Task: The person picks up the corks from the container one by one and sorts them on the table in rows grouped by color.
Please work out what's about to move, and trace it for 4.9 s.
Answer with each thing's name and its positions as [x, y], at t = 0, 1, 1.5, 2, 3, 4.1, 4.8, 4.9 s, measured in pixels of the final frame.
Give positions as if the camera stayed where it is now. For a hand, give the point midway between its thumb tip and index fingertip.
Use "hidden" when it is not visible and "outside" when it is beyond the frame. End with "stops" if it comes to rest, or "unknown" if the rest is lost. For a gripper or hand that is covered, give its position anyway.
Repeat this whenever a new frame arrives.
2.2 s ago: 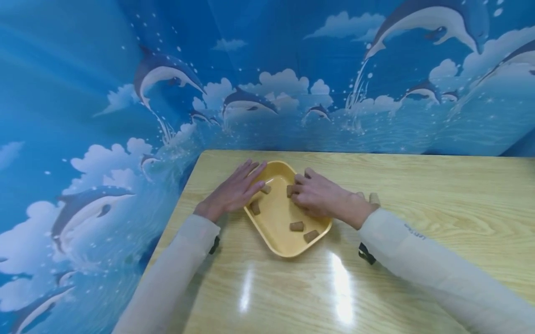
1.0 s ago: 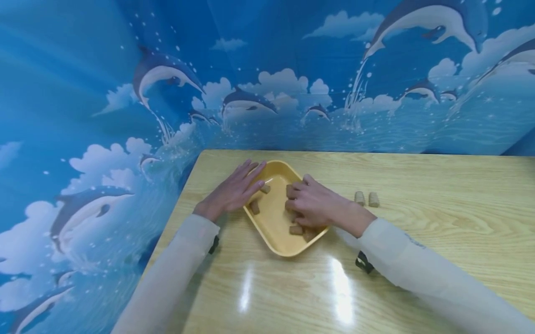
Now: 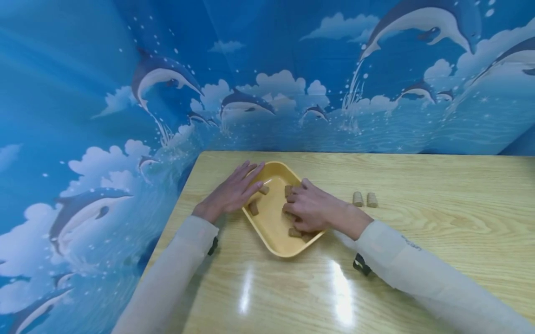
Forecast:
light tan cork: hidden hidden [291, 213] [297, 206] [329, 194] [372, 189] [386, 194] [387, 195]
right hand: [289, 220] [292, 219] [289, 214] [294, 207] [326, 196] [370, 190] [384, 196] [384, 197]

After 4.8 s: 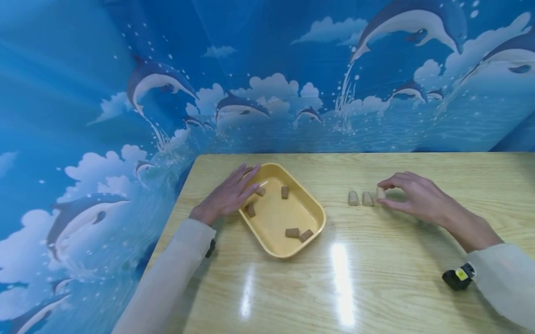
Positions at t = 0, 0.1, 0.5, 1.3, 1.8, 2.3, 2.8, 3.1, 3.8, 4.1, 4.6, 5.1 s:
right hand: [378, 195] [379, 196] [380, 197] [379, 198] [377, 198] [377, 198] [376, 197] [372, 194] [341, 183] [324, 183] [308, 186] [291, 191]

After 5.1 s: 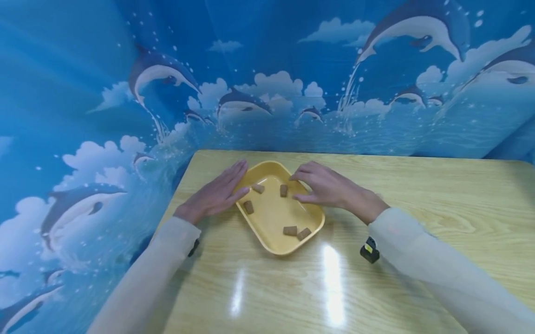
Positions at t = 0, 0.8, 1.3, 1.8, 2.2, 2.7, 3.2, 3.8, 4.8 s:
light tan cork: [258, 187] [258, 187] [258, 187] [258, 187] [259, 188] [259, 189] [260, 195] [264, 201] [268, 205]
right hand: [291, 189] [271, 194] [263, 194] [262, 196] [261, 199] [258, 199] [262, 203] [266, 204] [264, 209]

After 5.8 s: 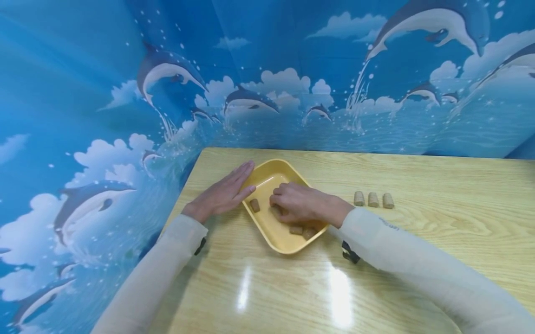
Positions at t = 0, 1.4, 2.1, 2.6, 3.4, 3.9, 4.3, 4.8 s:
light tan cork: [277, 211] [304, 190] [341, 183] [365, 182] [396, 187] [409, 192] [413, 196] [416, 195]
right hand: [276, 211] [302, 194] [340, 186] [364, 186] [395, 189] [406, 196] [413, 199] [411, 192]

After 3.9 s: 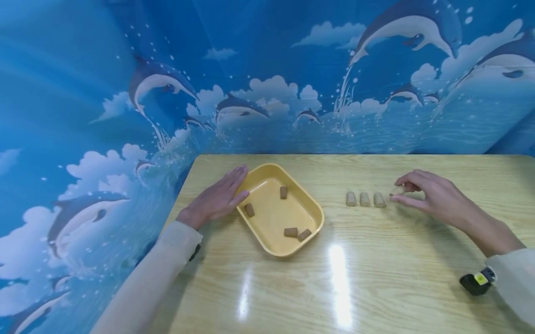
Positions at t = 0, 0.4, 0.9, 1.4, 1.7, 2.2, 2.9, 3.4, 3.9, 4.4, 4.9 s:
right hand: [395, 194] [401, 196] [400, 190] [397, 195] [394, 196] [390, 199] [389, 199] [389, 200] [389, 196] [366, 189] [340, 188]

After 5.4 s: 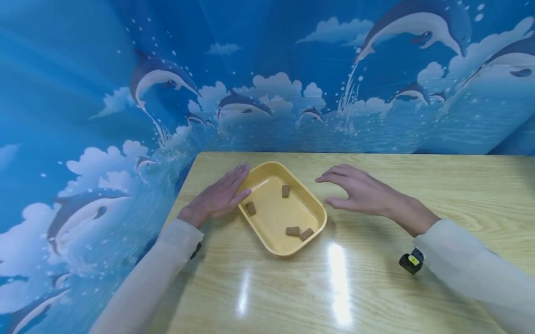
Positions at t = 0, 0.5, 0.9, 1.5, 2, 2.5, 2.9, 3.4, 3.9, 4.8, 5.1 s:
dark brown cork: [293, 231] [293, 231] [293, 231] [293, 231] [291, 228] [290, 227] [290, 226] [290, 223] [300, 207] [334, 191] [345, 192]
right hand: [320, 192] [299, 207] [293, 218] [288, 230] [289, 235] [289, 232] [291, 232] [289, 226] [300, 210] [333, 195] [344, 194]

